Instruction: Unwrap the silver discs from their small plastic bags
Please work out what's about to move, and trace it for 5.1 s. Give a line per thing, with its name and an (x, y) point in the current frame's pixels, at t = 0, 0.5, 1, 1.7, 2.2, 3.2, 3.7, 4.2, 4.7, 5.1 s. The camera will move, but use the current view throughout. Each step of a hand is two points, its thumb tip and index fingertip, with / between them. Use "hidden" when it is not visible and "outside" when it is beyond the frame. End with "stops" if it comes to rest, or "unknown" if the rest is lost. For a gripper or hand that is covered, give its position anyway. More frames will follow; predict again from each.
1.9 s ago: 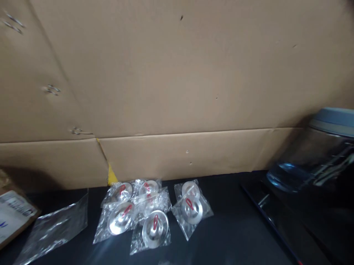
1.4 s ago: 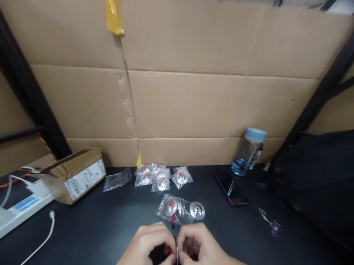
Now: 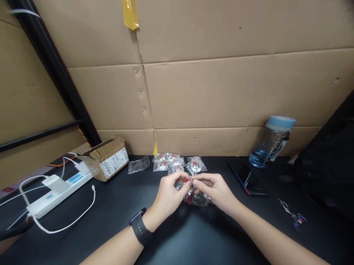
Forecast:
silver disc with red tab: (192, 183) (192, 184) (190, 182) (193, 180) (189, 178) (162, 184) stops
silver disc: (204, 200) (204, 200) (204, 200) hidden hidden (215, 195) (220, 191) (217, 184) (206, 182) (202, 188)
silver disc in clear plastic bag: (185, 194) (185, 194) (185, 194) (185, 194) (185, 194) (190, 191) (179, 182) (176, 180) (176, 180) hidden
small red tab: (189, 199) (189, 199) (189, 199) (189, 199) (189, 199) hidden hidden hidden hidden (192, 185)
left hand: (190, 182)/(192, 182) (189, 180)/(192, 180) (189, 181)/(193, 182) (191, 179)/(193, 174) (186, 180)/(189, 181) (200, 224)/(214, 219) (205, 225)/(219, 206) (194, 206)/(204, 204) (191, 191)/(193, 194) (193, 185)/(193, 181)
right hand: (194, 182)/(189, 180) (193, 185)/(191, 178) (192, 186)/(191, 179) (197, 182)/(196, 186) (200, 183)/(198, 183) (213, 205)/(205, 190) (218, 200)/(204, 187) (217, 193)/(206, 181) (203, 194)/(196, 175) (197, 197)/(193, 176)

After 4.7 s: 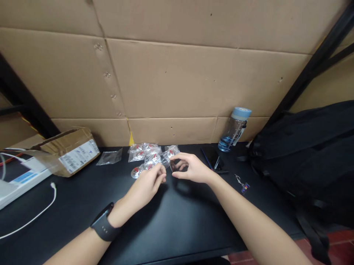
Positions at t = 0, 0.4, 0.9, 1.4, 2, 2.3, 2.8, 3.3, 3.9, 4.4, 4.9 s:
silver disc: (172, 166) (166, 170) (164, 171) (165, 169) (163, 170) (164, 170) (163, 170) (163, 171) (163, 173) stops
left hand: (164, 176)/(165, 179) (165, 170)/(165, 166) (162, 170)/(164, 170) (164, 170)/(165, 170) (162, 170)/(165, 174) (162, 170)/(164, 174) (161, 170)/(163, 174) (162, 171)/(162, 177) (161, 172)/(164, 178) (162, 173)/(163, 179) (161, 173)/(162, 180)
right hand: (174, 177)/(169, 162) (167, 180)/(165, 162) (164, 183)/(163, 163) (165, 180)/(167, 164) (163, 183)/(164, 166) (164, 183)/(163, 163) (163, 182)/(162, 163) (162, 181)/(161, 163) (162, 175)/(162, 168) (164, 167)/(164, 172) (161, 186)/(163, 167)

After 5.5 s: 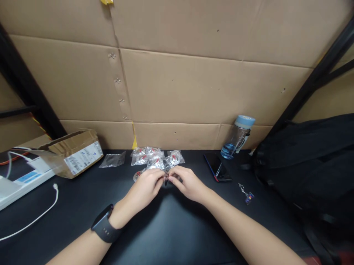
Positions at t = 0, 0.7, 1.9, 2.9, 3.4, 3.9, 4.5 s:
silver disc: (166, 179) (169, 181) (174, 185) (175, 183) (174, 183) (173, 182) (175, 181)
left hand: (165, 177)/(165, 184) (168, 175)/(171, 176) (151, 174)/(148, 171) (156, 180)/(155, 171) (149, 181)/(147, 181) unknown
right hand: (170, 178)/(169, 180) (174, 184)/(177, 186) (175, 183)/(173, 183) (178, 181)/(178, 183) (177, 182)/(177, 183) (176, 180)/(175, 182) (178, 177)/(177, 180)

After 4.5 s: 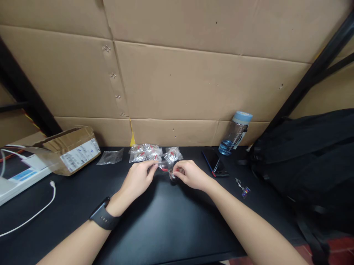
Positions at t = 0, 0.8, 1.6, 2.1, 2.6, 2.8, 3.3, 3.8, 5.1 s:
silver disc: (174, 177) (176, 182) (175, 183) (174, 183) (176, 184) (176, 185) (175, 186) (175, 183) (176, 177)
silver disc in clear plastic bag: (162, 167) (156, 168) (150, 169) (150, 169) (150, 169) (150, 169) (150, 169) (156, 166) (156, 176)
left hand: (157, 165)/(160, 165) (151, 177)/(156, 172) (157, 187)/(163, 185) (162, 188)/(171, 184) (169, 197)/(178, 182) (167, 197)/(179, 183) (166, 193)/(176, 181) (151, 177)/(156, 164) (148, 170)/(139, 174)
right hand: (176, 173)/(175, 176) (177, 181)/(175, 182) (176, 182)/(175, 183) (175, 183)/(174, 184) (179, 182)/(173, 181) (178, 181)/(173, 181) (179, 184)/(172, 182) (179, 181)/(171, 183) (180, 175)/(174, 177)

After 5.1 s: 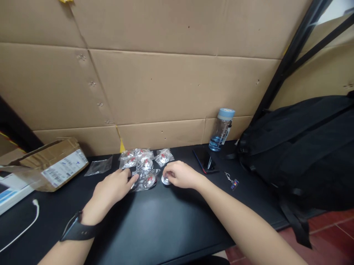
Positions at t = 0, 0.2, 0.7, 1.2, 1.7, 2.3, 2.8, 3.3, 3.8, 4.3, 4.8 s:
silver disc with red tab: hidden hidden (138, 198) (148, 199) (151, 198) (152, 198) (153, 199) (146, 193) (144, 191) (134, 198) (137, 200)
silver disc: (166, 179) (171, 163) (181, 157) stops
silver disc in clear plastic bag: (147, 180) (149, 182) (153, 184) (153, 186) (156, 185) (159, 187) (161, 186) (160, 186) (160, 185) (159, 185) (158, 187)
left hand: (138, 175)/(131, 180) (143, 177)/(136, 182) (148, 182)/(142, 184) (153, 181)/(155, 179) (151, 176)/(157, 172) (152, 192)/(160, 173) (154, 192)/(158, 174) (146, 185)/(149, 172) (149, 196)/(151, 189) (141, 192)/(143, 187) (133, 205)/(141, 195)
right hand: (170, 176)/(165, 179) (175, 162)/(171, 164) (183, 157)/(180, 158) (157, 194)/(151, 179) (163, 188)/(153, 178) (165, 183)/(153, 182) (165, 183)/(157, 183) (165, 185)/(161, 181) (167, 189)/(161, 182) (167, 188)/(161, 181) (168, 191)/(156, 181)

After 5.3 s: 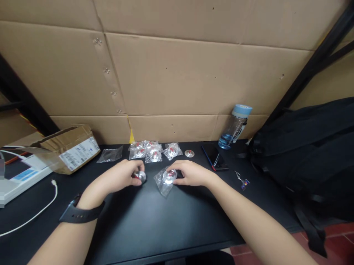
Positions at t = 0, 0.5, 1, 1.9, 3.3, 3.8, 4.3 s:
silver disc with red tab: (140, 177) (153, 176) (151, 180) (158, 192) (158, 190) (158, 190) (161, 189)
silver disc in clear plastic bag: (168, 177) (169, 172) (172, 170) (170, 169) (167, 170) (166, 169) (167, 166)
left hand: (140, 181)/(141, 174) (157, 180)/(153, 180) (155, 184)/(158, 175) (165, 192)/(165, 193) (162, 189)/(165, 190) (161, 189)/(165, 189) (163, 187)/(167, 187)
right hand: (174, 183)/(167, 173) (175, 178)/(171, 161) (179, 179)/(173, 162) (176, 170)/(173, 171) (174, 174)/(166, 168) (173, 169)/(166, 166) (172, 168)/(168, 164)

